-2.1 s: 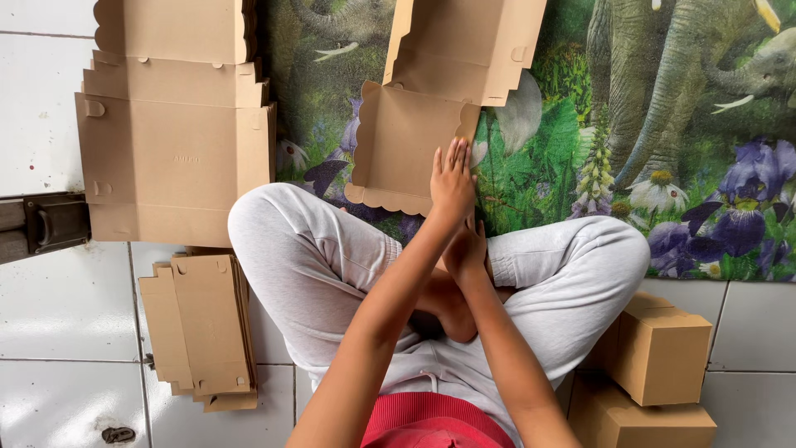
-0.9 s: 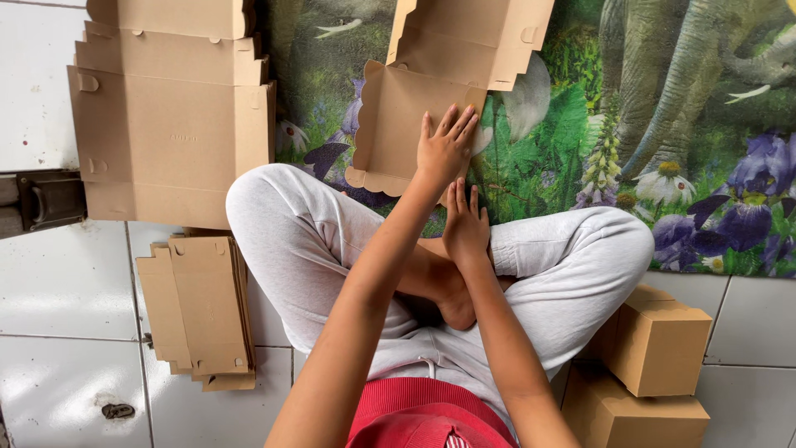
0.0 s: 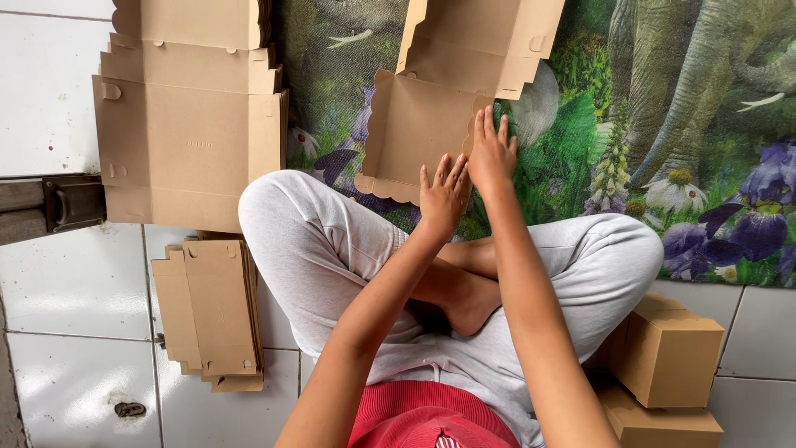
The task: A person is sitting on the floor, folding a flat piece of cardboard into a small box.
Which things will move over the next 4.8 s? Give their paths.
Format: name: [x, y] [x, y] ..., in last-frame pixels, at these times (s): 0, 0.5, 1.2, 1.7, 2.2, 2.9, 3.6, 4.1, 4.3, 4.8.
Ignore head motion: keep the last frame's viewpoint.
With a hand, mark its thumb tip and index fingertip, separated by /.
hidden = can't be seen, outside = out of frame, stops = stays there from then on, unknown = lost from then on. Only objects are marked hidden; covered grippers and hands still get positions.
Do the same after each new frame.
brown cardboard box blank with scalloped lid: [454, 71] [453, 72] [453, 71] [454, 73] [455, 73] [455, 71] [467, 122] stops
left hand: [461, 201]/[466, 166] [460, 202]/[467, 166] [459, 202]/[466, 166] [462, 202]/[467, 164] [464, 204]/[467, 164] [474, 163]/[473, 142] [405, 148]/[411, 128] [445, 165]/[427, 153] [446, 162]/[428, 156] [445, 168]/[444, 146]
right hand: [476, 160]/[481, 114] [487, 141]/[483, 103] [488, 190]/[474, 162] [504, 131]/[491, 106] [497, 176]/[481, 159] [491, 220]/[479, 218] [459, 211]/[464, 177] [460, 166]/[483, 158] [454, 170]/[483, 156] [455, 177]/[481, 155]

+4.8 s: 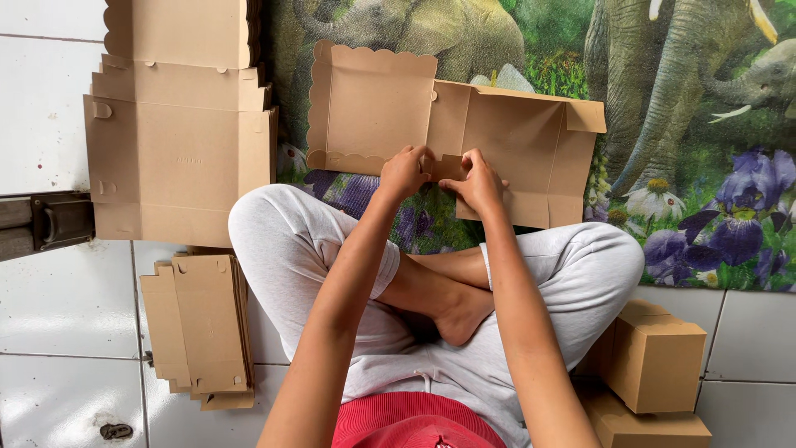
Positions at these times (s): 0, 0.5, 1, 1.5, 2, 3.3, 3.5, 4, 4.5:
right hand: [439, 188]/[464, 167] [437, 180]/[461, 173] [444, 183]/[470, 163] [448, 183]/[472, 165] [429, 180]/[462, 161] [435, 178]/[459, 162] [450, 183]/[481, 169] [432, 180]/[460, 167] [449, 183]/[479, 166]

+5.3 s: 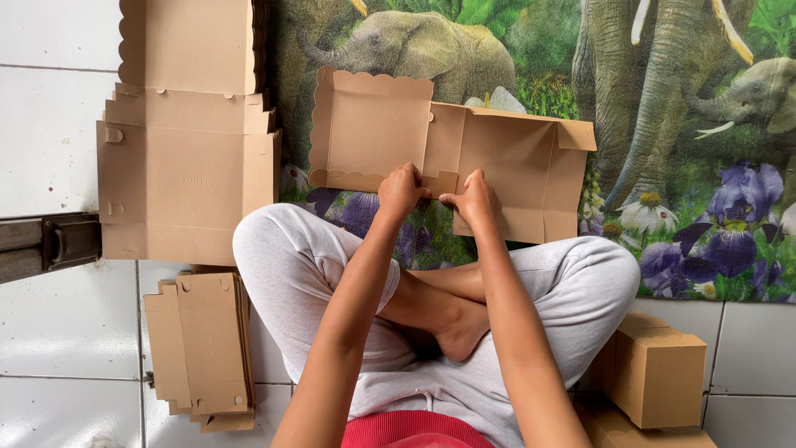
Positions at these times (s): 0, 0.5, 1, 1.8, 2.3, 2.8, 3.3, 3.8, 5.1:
brown cardboard box blank with scalloped lid: [445, 149] [446, 149] [431, 137] stops
left hand: [430, 196]/[415, 182] [430, 185]/[419, 183] [416, 182]/[416, 170] [454, 224]/[455, 187] [486, 221]/[489, 188] [477, 216]/[478, 187] [448, 215]/[447, 185] stops
right hand: [441, 201]/[469, 187] [441, 197]/[465, 186] [491, 202]/[492, 183] [493, 219]/[493, 185] [511, 222]/[512, 189] [500, 221]/[480, 189] [523, 219]/[517, 190] [475, 213]/[471, 188] [472, 213]/[465, 187]

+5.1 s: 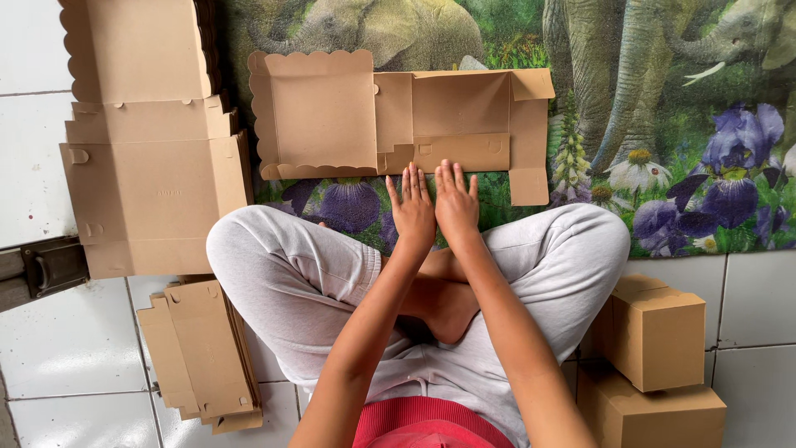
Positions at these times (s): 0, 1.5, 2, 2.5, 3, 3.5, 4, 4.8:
brown cardboard box blank with scalloped lid: [396, 118] [404, 84] [405, 83] [404, 80] [401, 81] [403, 78] [401, 74] [407, 80]
left hand: [421, 206]/[420, 173] [396, 201]/[376, 135] [397, 194]/[372, 138] [382, 140]/[366, 110] [377, 132]/[363, 111] [377, 106]/[341, 89] [370, 80]/[346, 53] [384, 137]/[364, 110]
right hand: [447, 196]/[438, 170] [391, 218]/[432, 164] [394, 220]/[400, 173] [366, 232]/[387, 182] [367, 191]/[368, 154] [378, 200]/[379, 165] [365, 194]/[374, 155] [376, 220]/[388, 178]

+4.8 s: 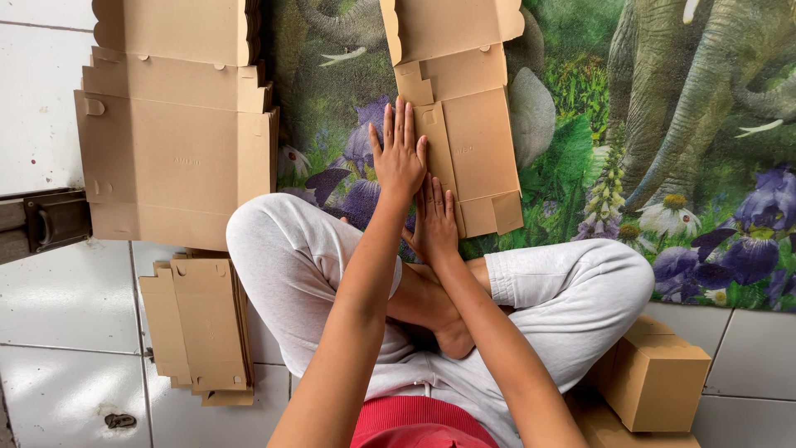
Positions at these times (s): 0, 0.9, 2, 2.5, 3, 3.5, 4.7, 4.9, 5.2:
left hand: [424, 137]/[408, 106] [427, 155]/[410, 123] [428, 160]/[411, 127] [434, 201]/[417, 144] [429, 165]/[381, 98] [417, 96]/[345, 67] [422, 130]/[364, 81] [427, 151]/[393, 101] [458, 187]/[431, 136]
right hand: [398, 221]/[420, 181] [400, 241]/[418, 196] [399, 244]/[422, 198] [418, 249]/[423, 216] [413, 227]/[431, 173] [411, 220]/[426, 146] [415, 216]/[421, 166] [420, 237]/[450, 179] [447, 231]/[459, 189]

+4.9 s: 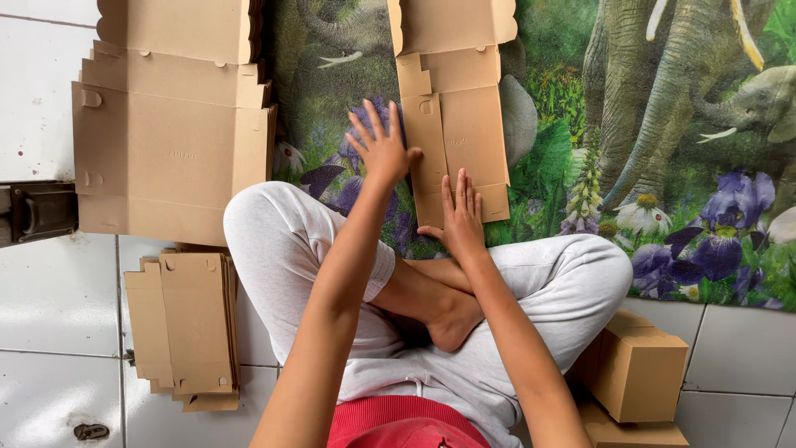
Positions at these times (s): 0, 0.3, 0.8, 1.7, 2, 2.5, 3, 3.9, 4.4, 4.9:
left hand: [422, 152]/[391, 103] [452, 185]/[428, 135] [423, 174]/[439, 148] [406, 182]/[390, 172] [407, 185]/[387, 151] [419, 163]/[411, 131] [429, 169]/[409, 128] [421, 185]/[395, 118] [395, 187]/[377, 118] [394, 186]/[377, 118]
right hand: [417, 233]/[446, 176] [443, 226]/[454, 185] [472, 230]/[487, 173] [503, 185]/[495, 184] [497, 180]/[505, 147] [403, 199]/[421, 162] [461, 174]/[492, 148] [467, 178]/[499, 150] [363, 218]/[402, 170] [433, 199]/[479, 175]

